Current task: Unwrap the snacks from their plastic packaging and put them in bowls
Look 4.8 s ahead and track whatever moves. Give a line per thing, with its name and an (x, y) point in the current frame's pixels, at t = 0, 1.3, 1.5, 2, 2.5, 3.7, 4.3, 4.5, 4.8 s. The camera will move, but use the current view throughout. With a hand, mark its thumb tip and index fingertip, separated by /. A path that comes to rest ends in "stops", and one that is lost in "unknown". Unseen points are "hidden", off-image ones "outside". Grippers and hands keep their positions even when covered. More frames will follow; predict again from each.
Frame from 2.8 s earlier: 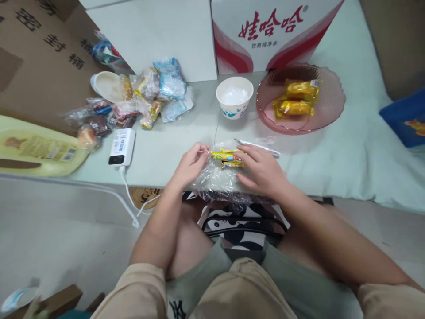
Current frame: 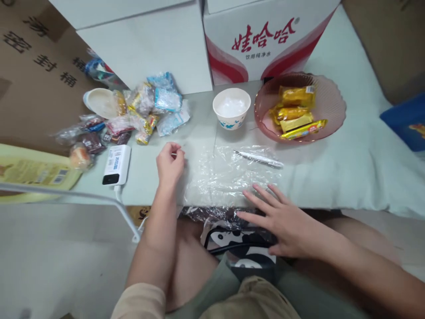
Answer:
clear plastic wrap: (226, 182) (241, 176) (239, 176) (236, 180) (238, 180) (239, 175) (240, 179) (240, 180) (238, 173)
left hand: (182, 153)/(182, 149) (203, 166)/(203, 178) (205, 167)/(202, 167) (213, 176)/(203, 168) (210, 164)/(200, 155) (236, 172)/(233, 166) (227, 172)/(225, 164) (228, 166)/(226, 160) (225, 167)/(225, 169)
right hand: (263, 242)/(238, 212) (279, 165)/(283, 153) (273, 166)/(278, 154) (273, 170)/(282, 148) (277, 173)/(283, 156) (244, 166)/(247, 164) (253, 174)/(244, 165) (254, 169)/(247, 163) (252, 182)/(261, 144)

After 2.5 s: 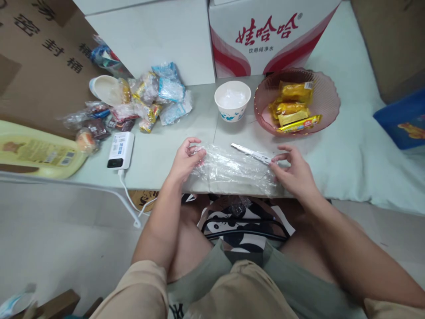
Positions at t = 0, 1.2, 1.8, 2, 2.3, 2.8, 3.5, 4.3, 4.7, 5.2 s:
left hand: (208, 152)/(200, 144) (231, 160)/(229, 155) (223, 159)/(222, 153) (224, 154)/(223, 149) (222, 154)/(222, 157) (217, 145)/(221, 151) (231, 164)/(224, 152) (232, 156)/(227, 154) (231, 159)/(230, 154) (228, 162)/(226, 154)
right hand: (269, 163)/(277, 148) (239, 154)/(243, 153) (247, 161)/(239, 154) (248, 159)/(243, 153) (246, 169)/(255, 134) (246, 180)/(235, 182) (245, 156)/(253, 139) (245, 161)/(247, 157) (249, 156)/(248, 152) (250, 162)/(252, 153)

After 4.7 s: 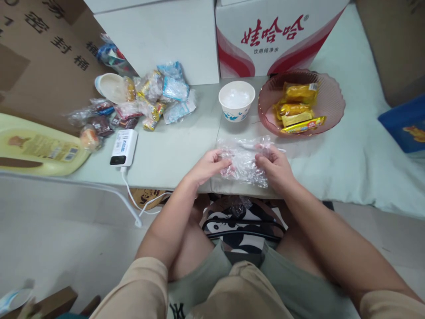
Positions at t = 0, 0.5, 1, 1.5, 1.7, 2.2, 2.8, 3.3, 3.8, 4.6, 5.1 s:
clear plastic wrap: (244, 164) (241, 161) (245, 145) (224, 133) (207, 132) (242, 95) (237, 98) (233, 101) stops
blue and white snack packets: (179, 109) (179, 109) (179, 109) (179, 109) (179, 109) (179, 109) (179, 109) (179, 109) (182, 100) (217, 149) (215, 152)
clear plastic wrap: (181, 108) (181, 108) (181, 108) (181, 108) (181, 108) (181, 108) (181, 108) (181, 108) (184, 100) (218, 152) (215, 151)
left hand: (234, 158)/(233, 153) (230, 161)/(228, 153) (241, 158)/(235, 145) (226, 135)/(223, 137) (212, 126)/(202, 130) (236, 104)/(239, 102) (241, 112)/(241, 111) (203, 73)/(202, 73) (182, 114)/(183, 112) (206, 158)/(220, 144) (205, 148)/(208, 137)
right hand: (251, 156)/(251, 151) (253, 162)/(254, 152) (251, 158)/(256, 158) (255, 150)/(251, 146) (254, 150)/(252, 149) (252, 149)/(249, 152) (250, 150)/(246, 153) (242, 157)/(240, 162) (234, 159)/(235, 164) (232, 166)/(226, 156) (224, 161)/(222, 164)

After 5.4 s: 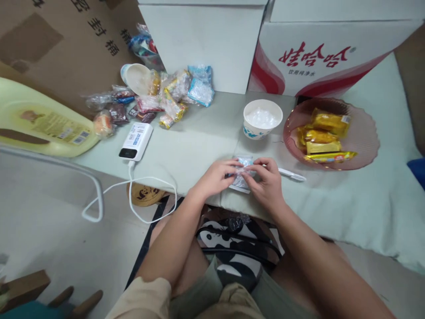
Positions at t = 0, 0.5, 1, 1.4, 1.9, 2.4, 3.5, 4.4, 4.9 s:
blue and white snack packets: (242, 175) (245, 177) (254, 177) (218, 148) (244, 158) (222, 149) (248, 176) (246, 173) (246, 170)
clear plastic wrap: (242, 175) (246, 177) (256, 177) (219, 148) (245, 161) (223, 149) (226, 150) (234, 178) (245, 187)
white pen-shaped knife: (287, 174) (287, 174) (287, 174) (276, 166) (256, 167) (265, 164) (277, 162) (284, 163) (284, 163)
left hand: (235, 177)/(245, 178) (237, 169)/(237, 159) (257, 175)/(250, 156) (216, 146)/(206, 144) (249, 161)/(235, 153) (223, 145)/(206, 137) (207, 147)/(202, 141) (201, 150)/(197, 154) (223, 163)/(219, 165)
right hand: (244, 171)/(244, 170) (246, 173)/(245, 160) (260, 178)/(263, 164) (279, 174)/(275, 164) (260, 168)/(258, 169) (268, 170)/(265, 166) (283, 163)/(282, 159) (258, 186)/(252, 183) (251, 183)/(246, 164)

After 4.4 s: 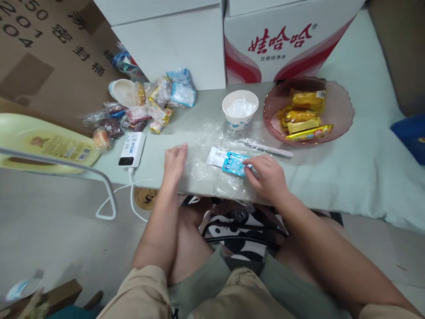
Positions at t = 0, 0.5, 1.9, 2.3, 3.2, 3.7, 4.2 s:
blue and white snack packets: (229, 162) (231, 160) (299, 105) (285, 117) (278, 119) stops
clear plastic wrap: (219, 168) (223, 174) (233, 166) (242, 163) (241, 167) (224, 165) (236, 160)
left hand: (187, 148)/(185, 153) (204, 156)/(202, 158) (205, 152)/(206, 152) (209, 152)/(208, 153) (210, 151)/(212, 152) (195, 161)/(192, 152) (204, 158)/(200, 160)
right hand: (241, 172)/(237, 170) (238, 172)/(230, 155) (310, 106)/(308, 110) (286, 113)/(283, 116) (271, 133)/(268, 130) (256, 190)/(255, 191) (277, 157)/(279, 161)

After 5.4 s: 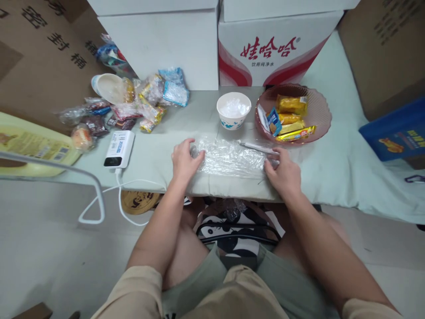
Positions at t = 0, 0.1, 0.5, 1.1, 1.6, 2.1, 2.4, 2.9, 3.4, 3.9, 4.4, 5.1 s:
clear plastic wrap: (234, 159) (235, 160) (238, 156) (222, 147) (230, 172) (243, 182) (245, 171) (246, 178) (236, 172) (237, 171) (238, 166) (245, 170)
left hand: (203, 152)/(198, 144) (206, 154)/(202, 141) (206, 151)/(203, 139) (202, 148)/(190, 128) (204, 152)/(200, 135) (233, 169)/(231, 147) (231, 163)/(226, 144) (236, 166)/(232, 143) (226, 156)/(226, 142) (227, 160)/(222, 144) (228, 158)/(231, 155) (221, 160)/(223, 158)
right hand: (267, 162)/(270, 150) (268, 164)/(272, 151) (274, 163)/(277, 150) (250, 177)/(243, 168) (256, 187)/(249, 184) (235, 172)/(234, 144) (246, 149)/(247, 150) (256, 165)/(252, 170) (252, 179)/(237, 179) (263, 167)/(266, 144) (247, 162)/(247, 160) (266, 157)/(256, 163)

